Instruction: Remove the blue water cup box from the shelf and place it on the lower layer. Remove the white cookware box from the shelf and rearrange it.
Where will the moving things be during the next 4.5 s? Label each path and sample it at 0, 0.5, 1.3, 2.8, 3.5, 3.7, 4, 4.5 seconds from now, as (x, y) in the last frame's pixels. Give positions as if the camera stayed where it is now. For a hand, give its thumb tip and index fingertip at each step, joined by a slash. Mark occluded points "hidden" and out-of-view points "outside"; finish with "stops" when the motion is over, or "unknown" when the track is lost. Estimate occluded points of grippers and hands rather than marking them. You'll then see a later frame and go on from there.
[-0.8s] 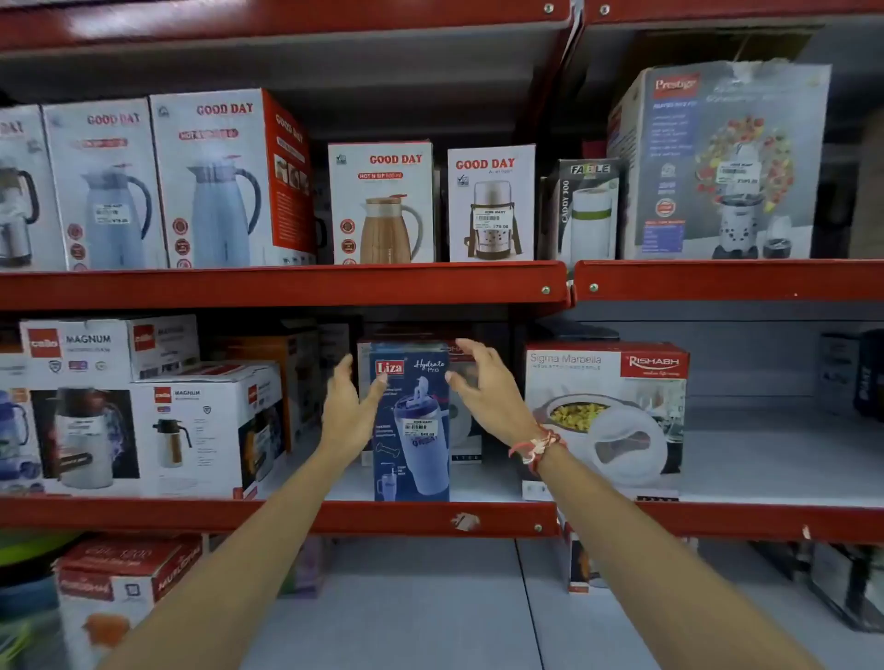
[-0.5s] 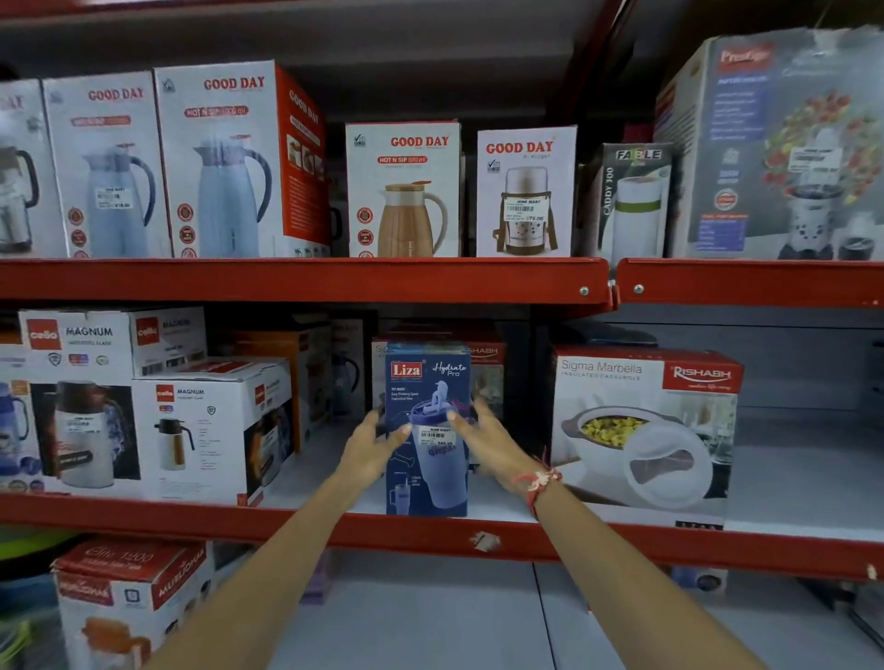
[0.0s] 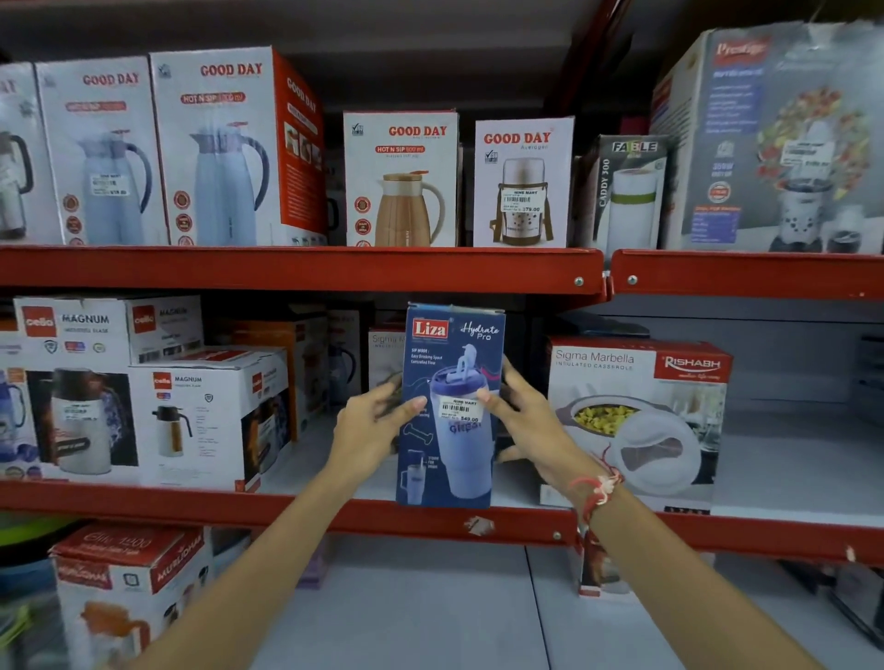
blue Liza water cup box: (450, 406) (502, 504) outside (530, 661) stops
white Rishabh casserole box: (635, 426) (635, 426) (635, 426) (635, 426) (619, 434) (627, 449) (593, 493) (511, 457)
left hand: (430, 397)/(424, 377) (457, 504)/(456, 464) outside (582, 439)/(532, 406) (556, 459)/(534, 428) (540, 491)/(519, 439) (489, 558)/(466, 480) (422, 499)/(412, 440)
right hand: (479, 390)/(494, 348) (541, 488)/(550, 426) outside/(577, 646) (680, 434)/(738, 404) (686, 447)/(695, 405) (731, 475)/(744, 410) (715, 539)/(721, 454) (603, 485)/(626, 422)

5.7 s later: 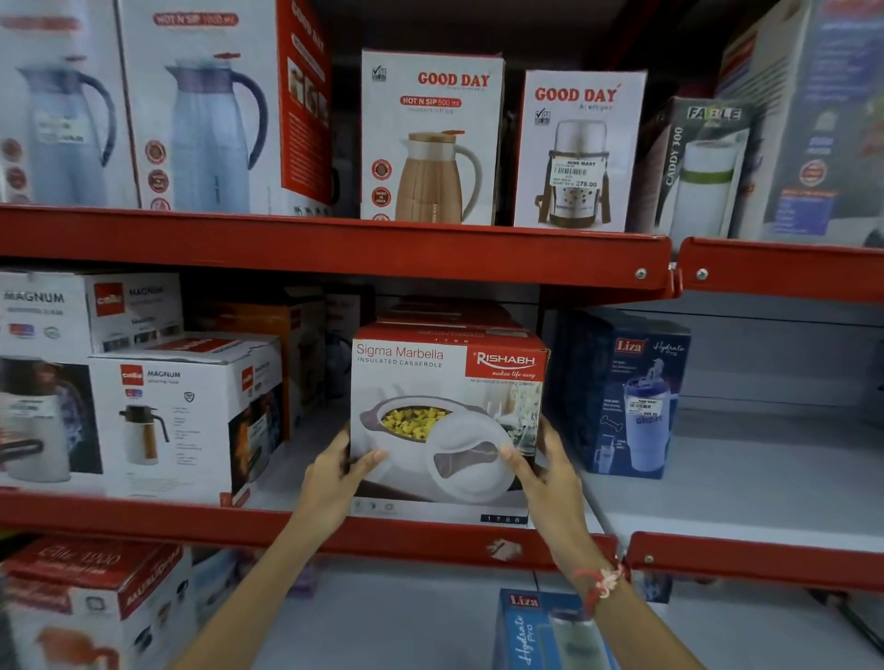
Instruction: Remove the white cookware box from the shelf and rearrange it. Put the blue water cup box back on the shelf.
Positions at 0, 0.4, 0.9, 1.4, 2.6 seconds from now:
blue Liza water cup box: (552, 638) (552, 638) (552, 638) outside (679, 557)
left hand: (382, 454)/(372, 428) (392, 496)/(367, 450) outside outside (675, 593)/(617, 476)
right hand: (500, 446)/(535, 406) (553, 529)/(580, 476) outside/(617, 656) outside (783, 608)/(717, 526)

